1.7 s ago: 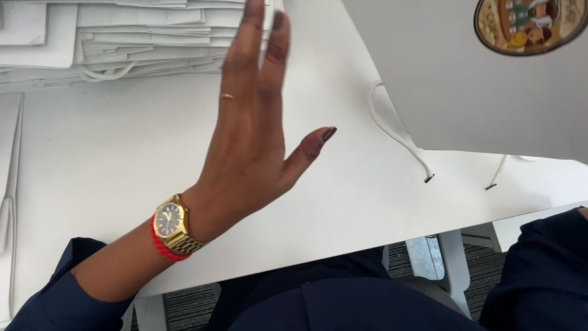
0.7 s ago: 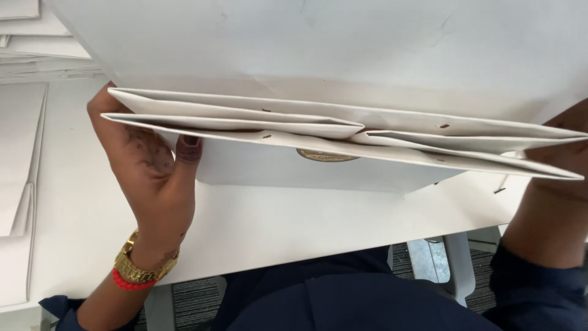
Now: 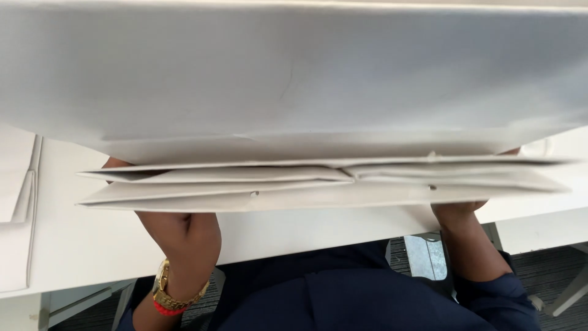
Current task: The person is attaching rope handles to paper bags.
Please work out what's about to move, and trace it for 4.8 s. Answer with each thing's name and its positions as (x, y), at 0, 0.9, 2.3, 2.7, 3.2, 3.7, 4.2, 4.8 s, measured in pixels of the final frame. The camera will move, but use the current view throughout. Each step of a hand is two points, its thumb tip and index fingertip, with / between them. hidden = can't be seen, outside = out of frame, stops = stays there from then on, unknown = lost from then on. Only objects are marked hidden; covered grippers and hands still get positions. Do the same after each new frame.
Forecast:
white paper bag with round cafe logo: (322, 188) (317, 158) (295, 186) (289, 201) stops
small bunch of folded white paper bags: (308, 87) (312, 69) (273, 88) stops
white rope handle with black tips: hidden hidden (406, 102) (416, 130) (362, 153) (389, 140) (412, 129) (424, 127)
left hand: (195, 185)/(184, 167) (200, 187)/(174, 180) (298, 237)/(304, 168) (344, 168)/(339, 114) (334, 161)/(322, 114) (326, 159)/(321, 111) (329, 157)/(318, 111) (320, 143)/(322, 129)
right hand: (443, 156)/(477, 124) (440, 147)/(455, 113) (423, 151)/(413, 138) (448, 154)/(433, 144) (396, 172)/(360, 162) (351, 135)/(336, 131) (350, 130)/(345, 124) (341, 133)/(342, 127)

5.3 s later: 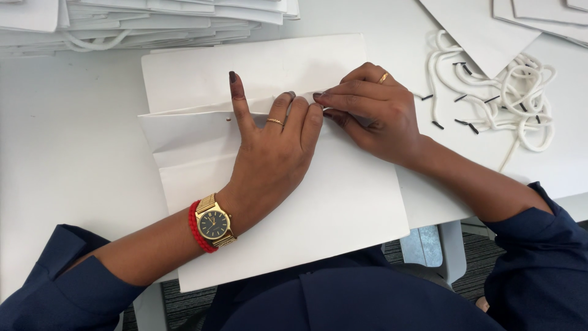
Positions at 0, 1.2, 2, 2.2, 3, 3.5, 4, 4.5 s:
white rope handle with black tips: (416, 96) (327, 117) (354, 118) (362, 127) (348, 118) (371, 106) (332, 124) (317, 180)
left hand: (307, 123)/(310, 107) (312, 133)/(309, 87) (334, 149)/(336, 141) (341, 161)/(357, 145) (343, 157)/(360, 144) (327, 150)/(333, 136) (323, 160)/(326, 154) (279, 146)/(268, 101)
right hand: (327, 112)/(321, 102) (323, 128)/(328, 126) (350, 100)/(364, 90) (349, 93)/(372, 80) (350, 116)/(361, 111) (349, 112)/(357, 106) (359, 100)/(359, 94) (336, 157)/(343, 149)

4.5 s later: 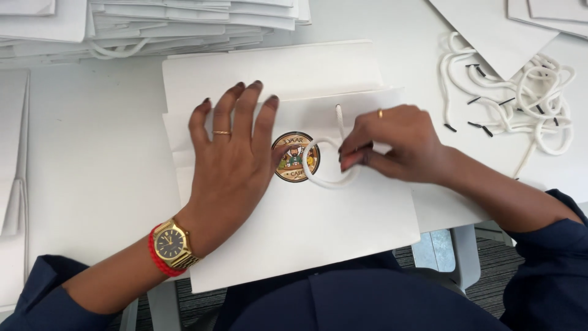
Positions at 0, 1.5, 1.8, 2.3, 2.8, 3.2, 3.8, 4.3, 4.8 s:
white paper bag with round cafe logo: (296, 188) (305, 188) (305, 189) (309, 190) stops
white rope handle with black tips: (323, 182) (326, 181) (326, 180) (326, 183) (327, 182) (328, 182) (355, 128) (354, 170) (292, 201)
left hand: (284, 147)/(272, 101) (246, 131)/(250, 114) (236, 122)/(249, 114) (259, 122)/(256, 112) (265, 120)/(252, 120) (261, 117)/(249, 119) (244, 115)/(249, 113) (248, 115)/(248, 114) (256, 121)/(258, 118)
right hand: (343, 158)/(350, 150) (255, 138)/(254, 128) (254, 136)/(256, 128) (265, 99)/(260, 96) (276, 109)/(255, 110) (275, 109)/(266, 106) (262, 156)/(267, 147) (267, 205)/(265, 199) (304, 137)/(294, 103)

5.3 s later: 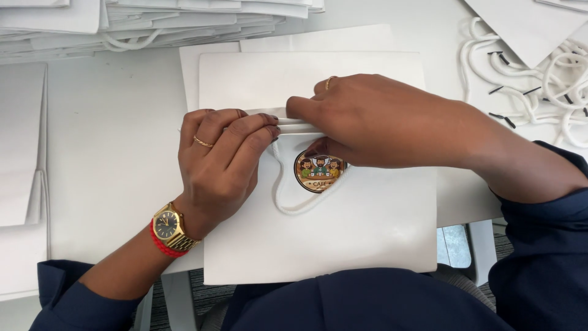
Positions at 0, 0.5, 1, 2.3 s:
white paper bag with round cafe logo: (318, 193) (383, 135) (403, 121) (304, 139)
white rope handle with black tips: (301, 208) (367, 165) (380, 78) (290, 91)
left hand: (269, 129)/(268, 130) (229, 114)/(212, 95) (307, 171)/(308, 166) (316, 185)/(305, 175)
right hand: (321, 154)/(307, 117) (452, 84)/(430, 60) (492, 132)/(453, 105) (367, 166)/(359, 153)

